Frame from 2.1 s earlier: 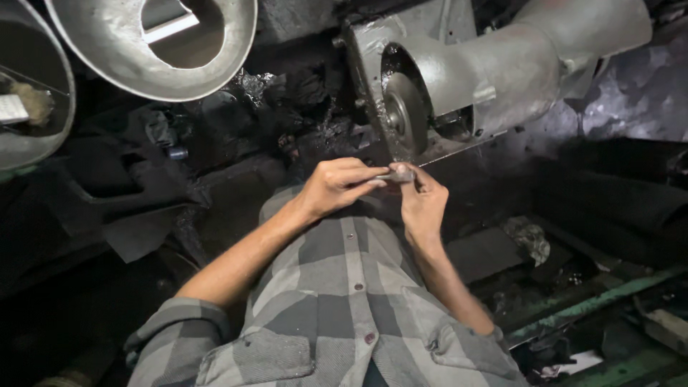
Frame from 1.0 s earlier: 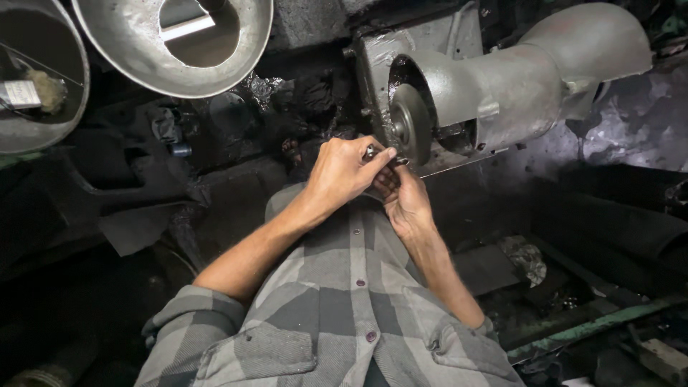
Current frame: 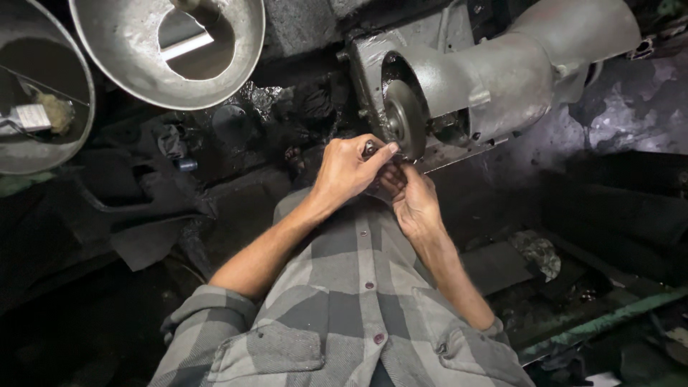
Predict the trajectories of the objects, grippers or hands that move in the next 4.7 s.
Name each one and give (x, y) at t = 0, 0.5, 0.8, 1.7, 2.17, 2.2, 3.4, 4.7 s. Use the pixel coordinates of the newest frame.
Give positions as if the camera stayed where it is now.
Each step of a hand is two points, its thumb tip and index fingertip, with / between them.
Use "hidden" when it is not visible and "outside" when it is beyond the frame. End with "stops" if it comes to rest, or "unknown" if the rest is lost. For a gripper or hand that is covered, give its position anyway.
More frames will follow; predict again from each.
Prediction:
small metal connecting rod: (388, 154) (390, 155) (405, 194) (384, 170) (395, 161) (395, 160) (418, 158) (392, 158)
left hand: (392, 148)/(386, 151) (394, 148)/(387, 148) (396, 198)/(400, 184) (368, 173)/(364, 171) (381, 155)/(380, 166) (381, 154)/(380, 164) (404, 162)/(398, 164) (361, 155)/(373, 164)
right hand: (404, 162)/(396, 160) (407, 159)/(398, 159) (430, 186)/(418, 185) (392, 182)/(395, 156) (413, 161)/(398, 166) (413, 159)/(398, 165) (433, 160)/(434, 151) (413, 160)/(416, 158)

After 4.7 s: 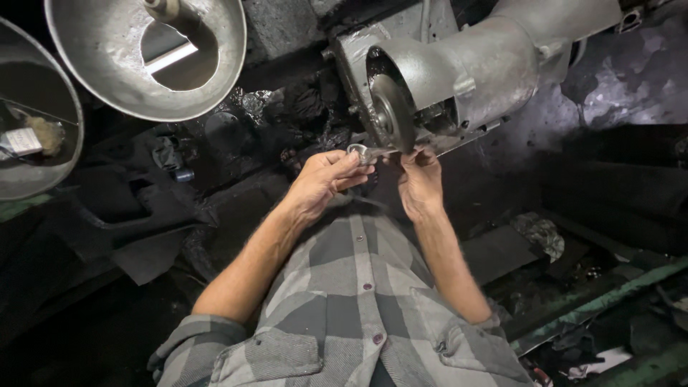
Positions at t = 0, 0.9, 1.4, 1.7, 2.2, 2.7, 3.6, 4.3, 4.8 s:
small metal connecting rod: (385, 153) (401, 146) (385, 147) (384, 144) (405, 147) (390, 145) (372, 184) (386, 154) (386, 145)
left hand: (353, 152)/(366, 160) (377, 146)/(385, 152) (356, 148)/(365, 153) (357, 144)/(367, 149) (381, 145)/(388, 152) (365, 147)/(374, 150) (354, 204)/(356, 187) (359, 150)/(358, 148) (357, 139)/(356, 141)
right hand: (406, 152)/(410, 150) (419, 153)/(426, 154) (404, 151)/(413, 150) (402, 149)/(411, 147) (422, 154)/(431, 154) (412, 149)/(421, 146) (378, 188)/(371, 197) (393, 166)/(409, 149) (395, 158)/(402, 142)

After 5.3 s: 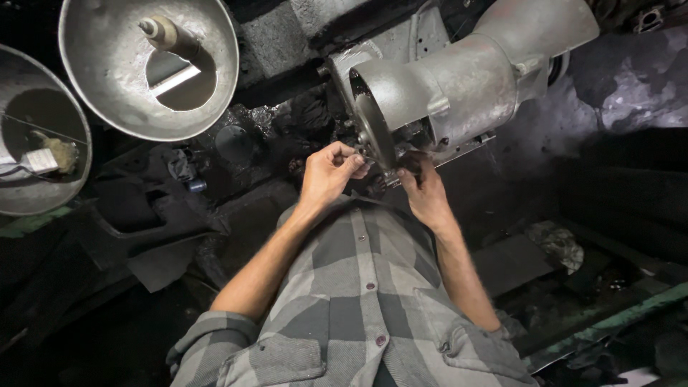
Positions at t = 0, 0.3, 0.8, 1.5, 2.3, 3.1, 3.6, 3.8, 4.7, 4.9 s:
small metal connecting rod: (387, 162) (392, 165) (408, 174) (404, 191) (401, 168) (414, 215) (396, 196) (389, 186) (379, 166) (377, 167)
left hand: (360, 155)/(359, 156) (365, 158)/(364, 159) (376, 177)/(376, 176) (366, 192)/(370, 186) (372, 163)/(373, 166) (375, 210)/(383, 197) (365, 199)/(372, 177) (363, 188)/(367, 172) (353, 174)/(354, 163) (351, 172)/(352, 161)
right hand: (401, 170)/(407, 156) (408, 170)/(412, 158) (423, 183)/(429, 166) (409, 208)/(423, 179) (410, 171)/(416, 160) (417, 225)/(431, 215) (396, 206)/(409, 190) (394, 201)/(410, 173) (402, 171)/(398, 155) (399, 170)/(390, 155)

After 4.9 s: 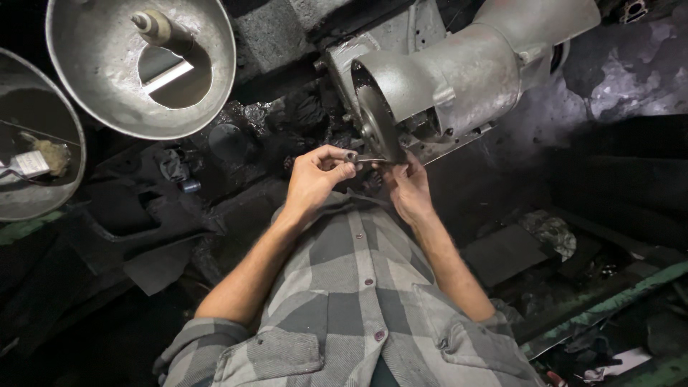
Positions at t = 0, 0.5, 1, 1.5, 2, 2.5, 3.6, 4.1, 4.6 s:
small metal connecting rod: (377, 160) (373, 155) (379, 153) (385, 154) (395, 157) (403, 151) (406, 180) stops
left hand: (352, 166)/(353, 156) (349, 159)/(345, 152) (356, 154)/(355, 149) (363, 154)/(361, 150) (369, 155)/(367, 153) (374, 158)/(372, 157) (398, 175)/(412, 175) (401, 166)/(422, 168) (401, 162)/(420, 168)
right hand: (399, 163)/(390, 148) (402, 163)/(389, 150) (409, 160)/(397, 145) (414, 159)/(407, 143) (422, 153)/(414, 141) (429, 153)/(427, 139) (400, 190)/(404, 180) (402, 181)/(408, 172) (395, 180)/(402, 169)

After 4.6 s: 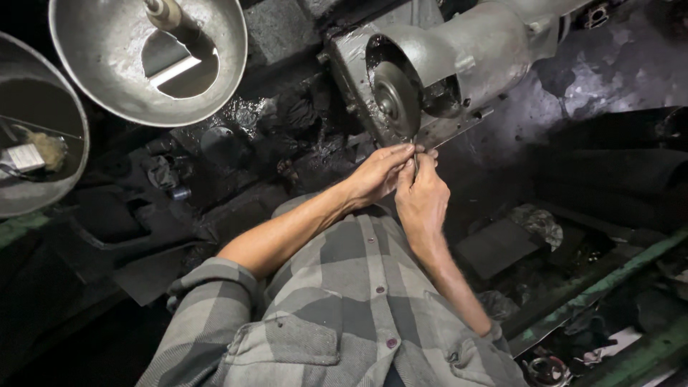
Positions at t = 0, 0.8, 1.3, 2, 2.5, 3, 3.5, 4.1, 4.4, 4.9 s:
small metal connecting rod: (415, 157) (406, 164) (407, 149) (425, 177) (411, 152) (407, 148) (407, 177) (407, 155) (408, 148) (409, 143)
left hand: (410, 145)/(428, 150) (399, 166)/(413, 158) (403, 148)/(412, 149) (422, 179)/(438, 167) (407, 154)/(423, 153) (402, 149)/(422, 151) (399, 169)/(418, 169) (398, 154)/(409, 151) (399, 148)/(411, 143) (399, 143)/(410, 139)
right hand: (408, 160)/(414, 150) (408, 174)/(406, 170) (412, 155)/(411, 152) (427, 184)/(433, 177) (411, 162)/(400, 161) (407, 160)/(403, 149) (414, 175)/(399, 187) (417, 154)/(413, 168) (420, 146)/(418, 162) (422, 141)/(419, 154)

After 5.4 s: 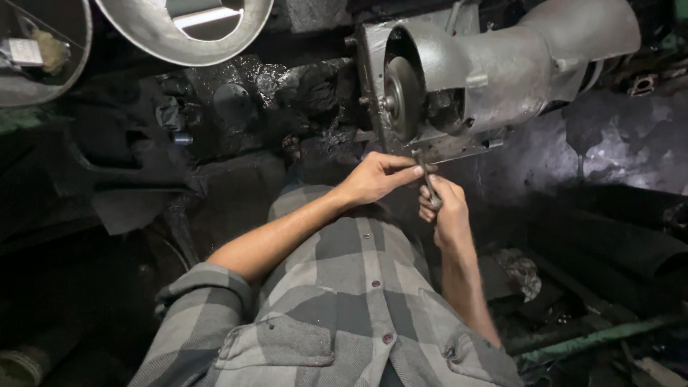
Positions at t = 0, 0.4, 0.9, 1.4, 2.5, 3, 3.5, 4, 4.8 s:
small metal connecting rod: (426, 177) (405, 163) (412, 148) (411, 151) (411, 150) (413, 149) (412, 149) (426, 189) (389, 165)
left hand: (415, 171)/(422, 169) (395, 164)/(402, 163) (402, 149)/(410, 153) (400, 151)/(407, 153) (400, 150)/(406, 150) (403, 150)/(408, 153) (404, 151)/(409, 154) (414, 193)/(424, 181) (384, 156)/(386, 149)
right hand: (436, 174)/(426, 188) (412, 164)/(405, 179) (421, 146)/(419, 158) (417, 148)/(415, 162) (418, 147)/(414, 161) (420, 146)/(416, 162) (420, 148)/(415, 165) (425, 194)/(427, 191) (387, 162)/(371, 163)

